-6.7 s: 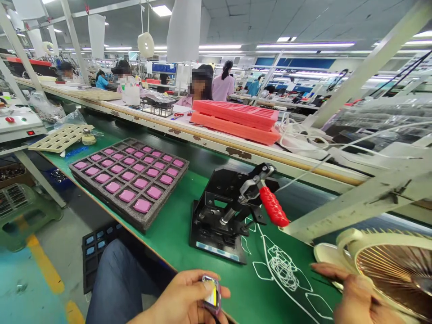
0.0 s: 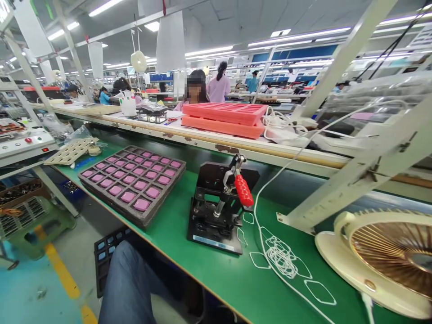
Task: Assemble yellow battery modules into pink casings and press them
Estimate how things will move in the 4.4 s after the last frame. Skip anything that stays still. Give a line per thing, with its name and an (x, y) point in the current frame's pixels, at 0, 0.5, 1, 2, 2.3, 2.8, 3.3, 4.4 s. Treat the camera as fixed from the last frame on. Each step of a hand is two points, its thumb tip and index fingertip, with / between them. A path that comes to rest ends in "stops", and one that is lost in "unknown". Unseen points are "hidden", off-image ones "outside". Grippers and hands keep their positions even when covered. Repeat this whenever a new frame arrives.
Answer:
pink casing with yellow battery: hidden hidden (187, 301) (186, 300) (185, 298) (183, 303) (199, 319) (187, 248)
pink back cover: hidden hidden (207, 305) (188, 297) (187, 295) (185, 300) (200, 322) (188, 245)
black tweezers: hidden hidden outside outside outside outside outside (243, 246)

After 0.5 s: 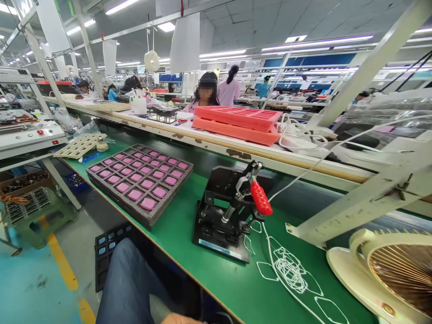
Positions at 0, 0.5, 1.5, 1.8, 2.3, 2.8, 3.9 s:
pink casing with yellow battery: hidden (193, 306) (192, 306) (192, 303) (189, 308) outside (194, 252)
pink back cover: hidden (213, 313) (194, 303) (194, 301) (191, 306) outside (195, 250)
black tweezers: hidden outside outside outside outside outside (258, 257)

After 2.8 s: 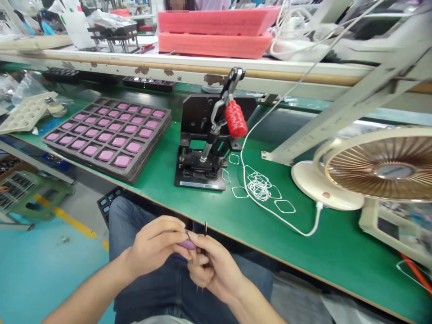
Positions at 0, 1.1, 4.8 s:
pink casing with yellow battery: (188, 242) (176, 193) hidden
pink back cover: (188, 244) (176, 191) hidden
black tweezers: (205, 243) (231, 182) (192, 205)
left hand: (182, 243)/(190, 233) (177, 193)/(184, 189) (103, 169)/(103, 165)
right hand: (192, 231)/(198, 255) (221, 161)/(213, 157) (162, 192)/(167, 197)

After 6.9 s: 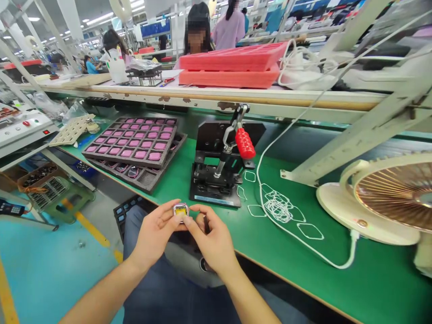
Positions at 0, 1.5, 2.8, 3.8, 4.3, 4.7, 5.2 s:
pink casing with yellow battery: (181, 212) (199, 241) (213, 239) (216, 264) (209, 266) (231, 253) (216, 247)
black tweezers: (206, 225) (237, 276) (351, 261) outside hidden outside (243, 311)
left hand: (181, 213)/(181, 200) (209, 238)/(206, 233) (217, 236)/(219, 232) (218, 257)/(214, 245) (216, 260)/(209, 237) (224, 244)/(226, 240) (216, 247)/(207, 228)
right hand: (186, 216)/(189, 212) (211, 257)/(208, 249) (301, 230)/(303, 223) outside outside (256, 285)/(251, 278) (231, 267)/(226, 260)

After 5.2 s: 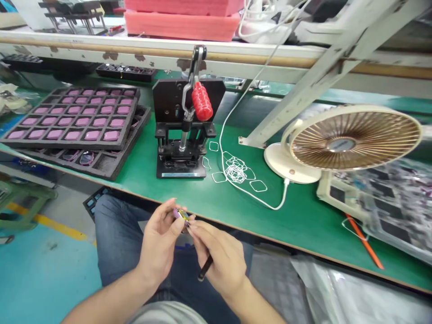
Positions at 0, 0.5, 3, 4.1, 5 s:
pink casing with yellow battery: (182, 218) (185, 223) (198, 263) (183, 231) (178, 238)
pink back cover: hidden hidden hidden (185, 230) (178, 240)
black tweezers: (206, 266) (211, 238) (233, 259) (196, 266) hidden
left hand: (181, 218)/(174, 202) (180, 228)/(181, 211) (197, 262)/(196, 243) (183, 240)/(183, 219) (166, 237)/(180, 232)
right hand: (196, 232)/(191, 228) (186, 232)/(190, 218) (214, 260)/(204, 249) (190, 244)/(183, 234) (181, 231)/(186, 252)

